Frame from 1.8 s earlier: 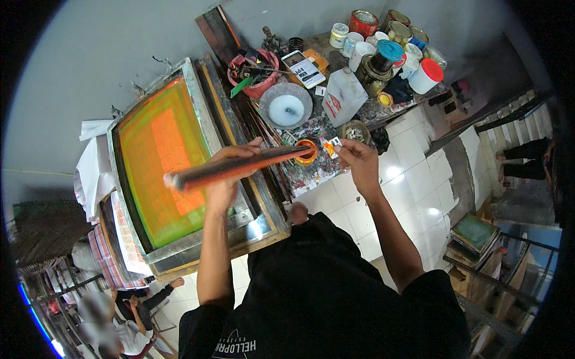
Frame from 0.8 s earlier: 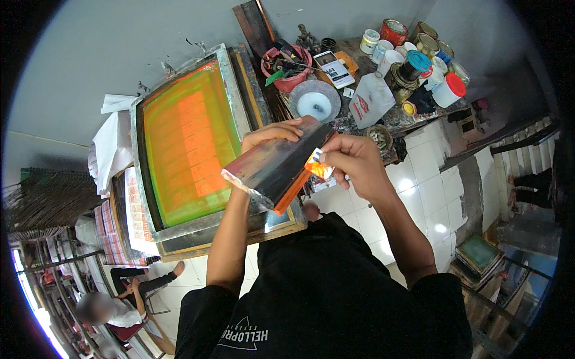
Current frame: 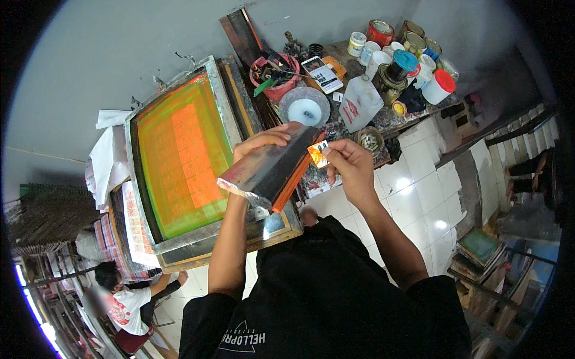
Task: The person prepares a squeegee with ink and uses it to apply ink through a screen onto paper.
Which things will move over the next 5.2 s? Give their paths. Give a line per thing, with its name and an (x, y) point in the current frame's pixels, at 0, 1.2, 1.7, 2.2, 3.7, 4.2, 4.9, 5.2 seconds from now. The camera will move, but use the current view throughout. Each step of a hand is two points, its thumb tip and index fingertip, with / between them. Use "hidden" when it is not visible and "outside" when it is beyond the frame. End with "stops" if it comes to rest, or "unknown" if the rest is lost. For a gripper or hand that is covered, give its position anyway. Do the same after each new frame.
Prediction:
wooden squeegee with orange blade: (273, 166) (287, 146) (296, 144) (268, 112) (168, 194) (164, 197) (175, 181) (181, 172)
small ink-stained scraper card: (319, 154) (327, 169) (330, 174) (349, 150) hidden hidden hidden (288, 130)
left hand: (278, 152)/(284, 144) (278, 138)/(285, 129) (286, 143)/(291, 130) (275, 141)/(277, 125) (187, 202)/(183, 195) (180, 202)/(178, 199) (196, 192)/(193, 185) (203, 183)/(199, 175)
right hand: (326, 151)/(324, 151) (345, 164)/(333, 155) (349, 177)/(334, 171) (358, 147)/(356, 144) (255, 106)/(251, 104) (258, 105)/(253, 103) (282, 115)/(278, 106) (295, 125)/(296, 122)

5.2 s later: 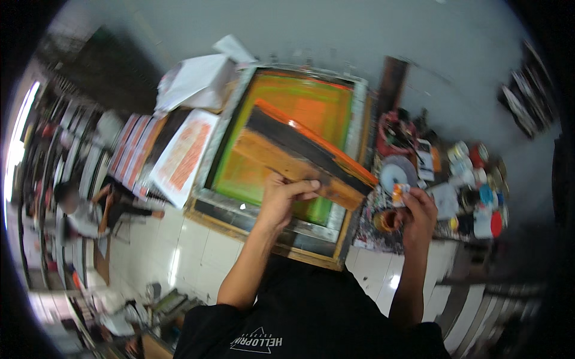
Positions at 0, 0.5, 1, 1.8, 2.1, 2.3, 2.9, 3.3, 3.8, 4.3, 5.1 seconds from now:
wooden squeegee with orange blade: (304, 157) (343, 163) (359, 173) (376, 193) (377, 199) (378, 201) (385, 178) (402, 192) (402, 198) (357, 175) (310, 174)
small ink-stained scraper card: (400, 194) (412, 208) (405, 212) (434, 204) (444, 208) (454, 209) (407, 224) (396, 228) (400, 236) (399, 236) (412, 218)
left hand: (317, 182)/(315, 172) (343, 187)/(345, 174) (360, 206)/(362, 193) (376, 223)/(378, 217) (376, 225)/(379, 219) (374, 225)/(377, 218) (377, 207)/(380, 198) (385, 211)/(390, 203) (387, 213)/(393, 206) (360, 203)/(363, 191) (327, 194)/(321, 175)
right hand: (409, 194)/(408, 192) (408, 206)/(407, 206) (402, 209)/(399, 210) (425, 196)/(422, 198) (433, 198)/(430, 200) (443, 199)/(439, 200) (403, 228)/(405, 220) (388, 238)/(391, 230) (391, 248)/(393, 239) (403, 237)/(406, 231) (426, 154)/(438, 142)

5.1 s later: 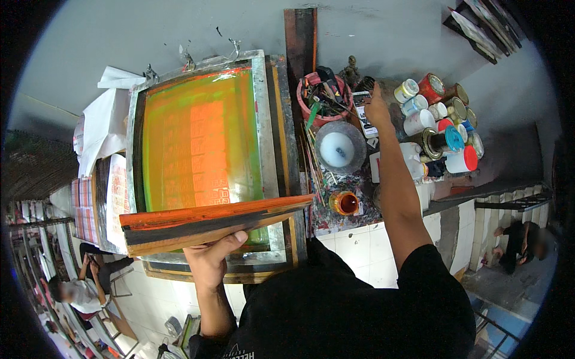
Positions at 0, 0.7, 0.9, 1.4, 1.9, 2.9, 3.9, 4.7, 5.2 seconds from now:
wooden squeegee with orange blade: (214, 223) (213, 215) (212, 215) (212, 213) (213, 211) (210, 193) (251, 213) (277, 205) (275, 211)
small ink-stained scraper card: (368, 201) (368, 201) (368, 201) (368, 201) (368, 201) (368, 201) (353, 203) (379, 226) (364, 202)
left hand: (243, 236)/(227, 217) (242, 227)/(229, 209) (241, 226)/(228, 208) (241, 225)/(228, 206) (243, 224)/(229, 205) (234, 216)/(223, 195) (258, 236)/(254, 219) (289, 228)/(286, 212) (291, 226)/(284, 209)
right hand: (365, 101)/(376, 83) (370, 106)/(377, 85) (373, 107)/(381, 85) (373, 105)/(381, 84) (371, 104)/(376, 84) (395, 94)/(398, 73) (360, 203)/(363, 196) (389, 223)/(392, 218) (372, 199)/(369, 196)

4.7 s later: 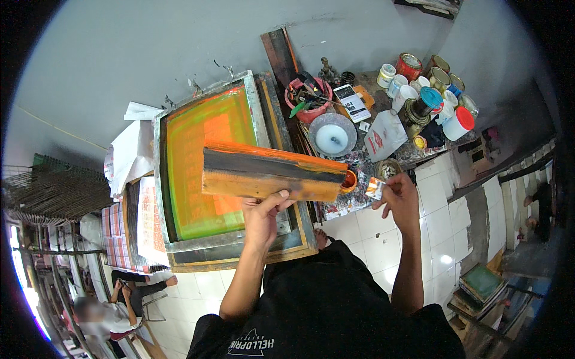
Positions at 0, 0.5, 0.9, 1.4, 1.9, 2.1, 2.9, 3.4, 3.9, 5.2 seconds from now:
wooden squeegee with orange blade: (272, 174) (271, 179) (274, 177) (276, 176) (282, 179) (283, 178) (311, 161) (316, 168) (324, 178) (106, 135)
small ink-stained scraper card: (375, 188) (351, 165) (336, 162) (320, 161) (324, 163) (324, 163) (351, 181) (358, 188) (377, 201) (355, 170)
left hand: (284, 192)/(281, 180) (286, 191)/(279, 178) (294, 190)/(288, 178) (302, 187)/(297, 176) (307, 184)/(306, 174) (306, 180)/(305, 169) (313, 179)/(315, 168) (315, 183)/(320, 173) (317, 185)/(325, 171) (110, 161)/(106, 156)
right hand: (386, 187)/(389, 182) (360, 163)/(358, 162) (342, 156)/(341, 152) (327, 153)/(322, 154) (327, 153)/(320, 154) (330, 153)/(321, 153) (357, 191)/(355, 184) (362, 201)/(361, 194) (392, 195)/(383, 191) (374, 171)/(375, 166)

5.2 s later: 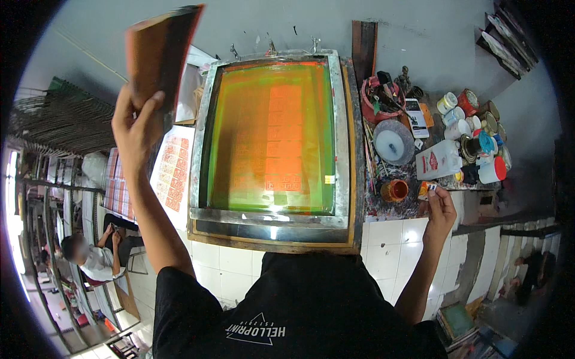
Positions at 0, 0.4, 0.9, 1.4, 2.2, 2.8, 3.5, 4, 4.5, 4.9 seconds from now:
wooden squeegee with orange blade: (162, 63) (189, 96) (189, 131) (175, 144) (161, 148) (163, 143) (169, 140) stops
small ink-stained scraper card: (428, 189) (391, 210) (350, 212) (312, 212) (251, 211) (330, 84) (337, 68) (334, 67) (333, 66) (325, 67)
left hand: (158, 97)/(152, 89) (184, 99)/(185, 93) (170, 131)/(176, 127) (151, 145)/(159, 138) (141, 151)/(144, 143) (150, 152)/(155, 146) (158, 153)/(164, 148) stops
right hand: (433, 192)/(433, 187) (395, 213)/(397, 206) (334, 213)/(336, 208) (315, 206)/(317, 208) (250, 205)/(255, 208) (333, 85)/(336, 82) (338, 62)/(345, 64) (336, 62)/(338, 67) (338, 61)/(339, 65) (331, 63)/(331, 67)

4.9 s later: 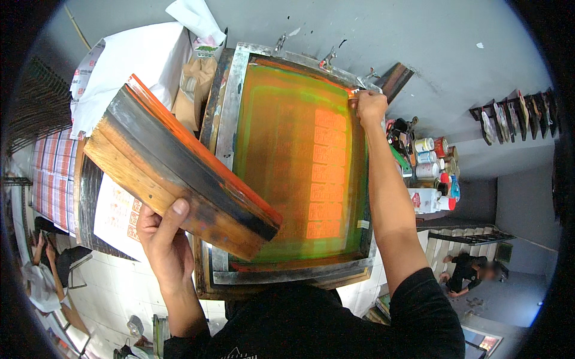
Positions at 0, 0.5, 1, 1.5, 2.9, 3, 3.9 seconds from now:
wooden squeegee with orange blade: (181, 171) (179, 174) (178, 178) (188, 181) (426, 198) (422, 199) (421, 203)
small ink-stained scraper card: (354, 94) (338, 88) (323, 84) (361, 86) (392, 219) (390, 220) (384, 229)
left hand: (176, 203)/(173, 184) (172, 207)/(171, 189) (173, 211)/(169, 191) (179, 211)/(175, 187) (419, 209)/(420, 201) (415, 210)/(416, 202) (414, 215)/(413, 205)
right hand: (363, 94)/(359, 96) (344, 90)/(341, 92) (331, 86)/(327, 85) (368, 94)/(365, 91) (393, 226)/(393, 222) (390, 228)/(391, 224) (387, 238)/(387, 232)

